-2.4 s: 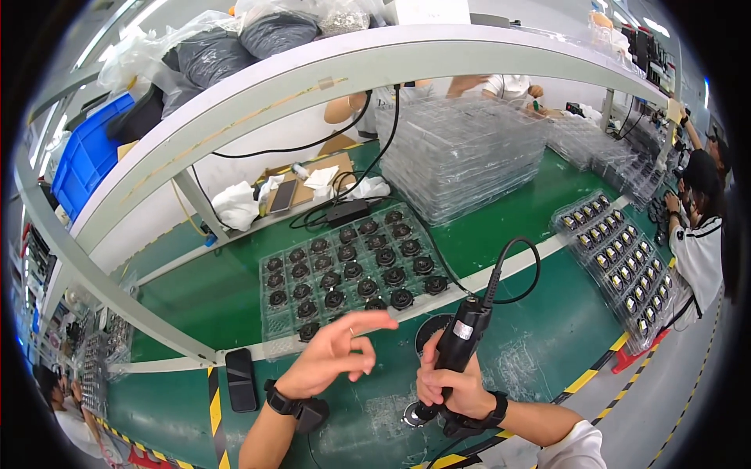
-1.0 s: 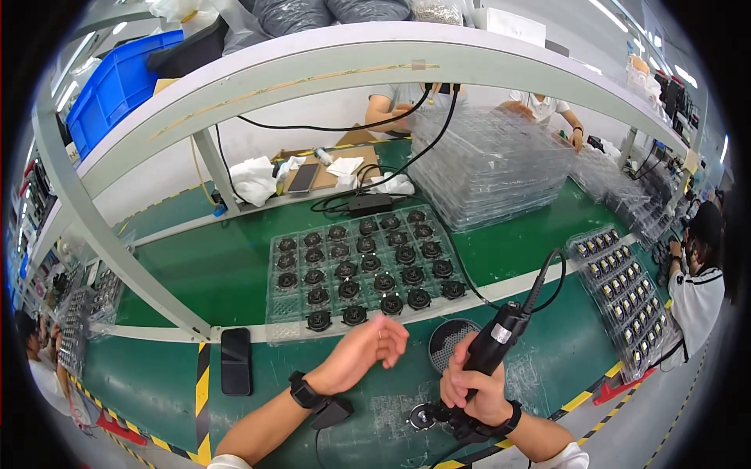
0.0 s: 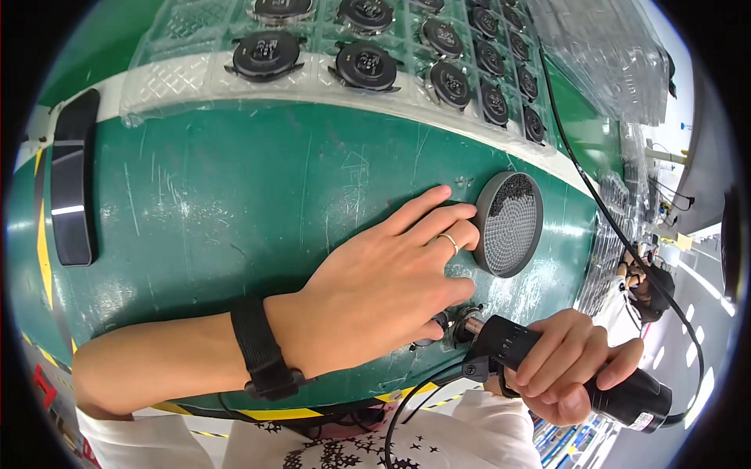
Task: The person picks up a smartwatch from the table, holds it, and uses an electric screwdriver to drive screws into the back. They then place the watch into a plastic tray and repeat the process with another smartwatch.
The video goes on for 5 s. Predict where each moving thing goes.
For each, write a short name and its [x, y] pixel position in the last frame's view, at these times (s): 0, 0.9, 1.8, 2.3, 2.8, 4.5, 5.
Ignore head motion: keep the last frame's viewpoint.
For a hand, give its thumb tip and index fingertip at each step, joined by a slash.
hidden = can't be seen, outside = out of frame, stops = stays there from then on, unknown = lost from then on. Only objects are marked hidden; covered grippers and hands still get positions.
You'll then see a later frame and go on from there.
black electric screwdriver: [569, 372] [567, 369] [561, 367] [555, 364] [530, 355] [538, 364] [630, 273]
round black smartwatch: [429, 328] [429, 328] hidden hidden hidden hidden [435, 308]
left hand: [437, 329]/[444, 302] [438, 312]/[435, 310] [430, 324]/[440, 303] [430, 322]/[438, 299] unknown
right hand: [572, 392]/[602, 374] [586, 400]/[612, 381] [579, 399]/[609, 381] [578, 404]/[607, 384] [550, 413]/[601, 396] [555, 407]/[599, 389] [648, 265]/[655, 254]

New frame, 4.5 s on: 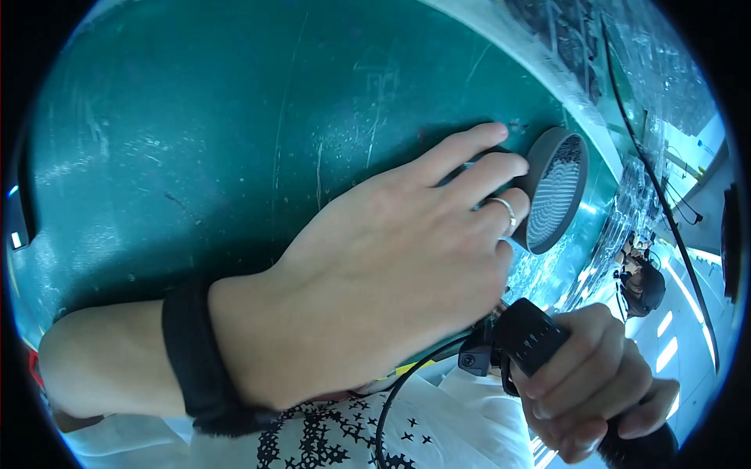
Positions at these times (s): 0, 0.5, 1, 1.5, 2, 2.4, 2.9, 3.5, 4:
black electric screwdriver: [575, 381] [654, 277] [615, 185] [597, 164] [603, 173] stops
round black smartwatch: [480, 297] [480, 297] [473, 284] outside hidden hidden hidden hidden hidden
round black smartwatch: hidden [447, 279] [421, 191] outside hidden hidden hidden hidden hidden
left hand: [441, 295]/[450, 265] [410, 319]/[464, 280] [448, 320]/[494, 293] [254, 22]/outside unknown
right hand: [586, 440]/[628, 422] [672, 274]/[680, 265] [634, 175]/[637, 165] [616, 154]/[616, 145] [621, 160]/[621, 151] [620, 162]/[621, 153] [617, 157]/[618, 148] [620, 157]/[620, 148] [621, 153]/[618, 141]

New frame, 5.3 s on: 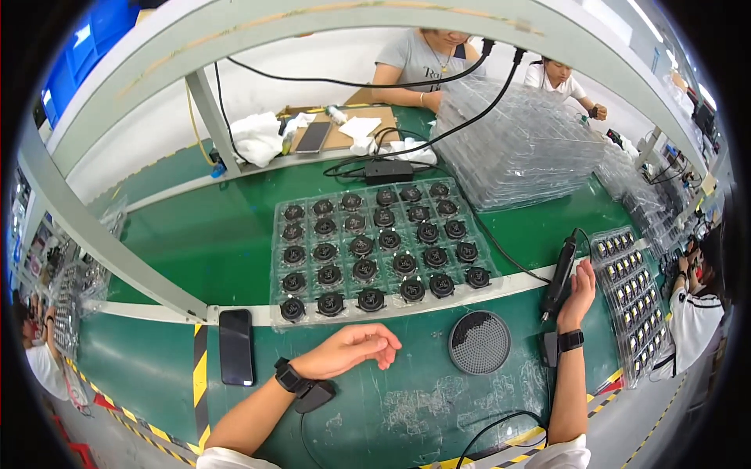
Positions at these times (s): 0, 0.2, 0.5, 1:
right hand: [580, 271]/[585, 260] [571, 274]/[575, 262] [563, 273]/[565, 260] [565, 275]/[565, 263]

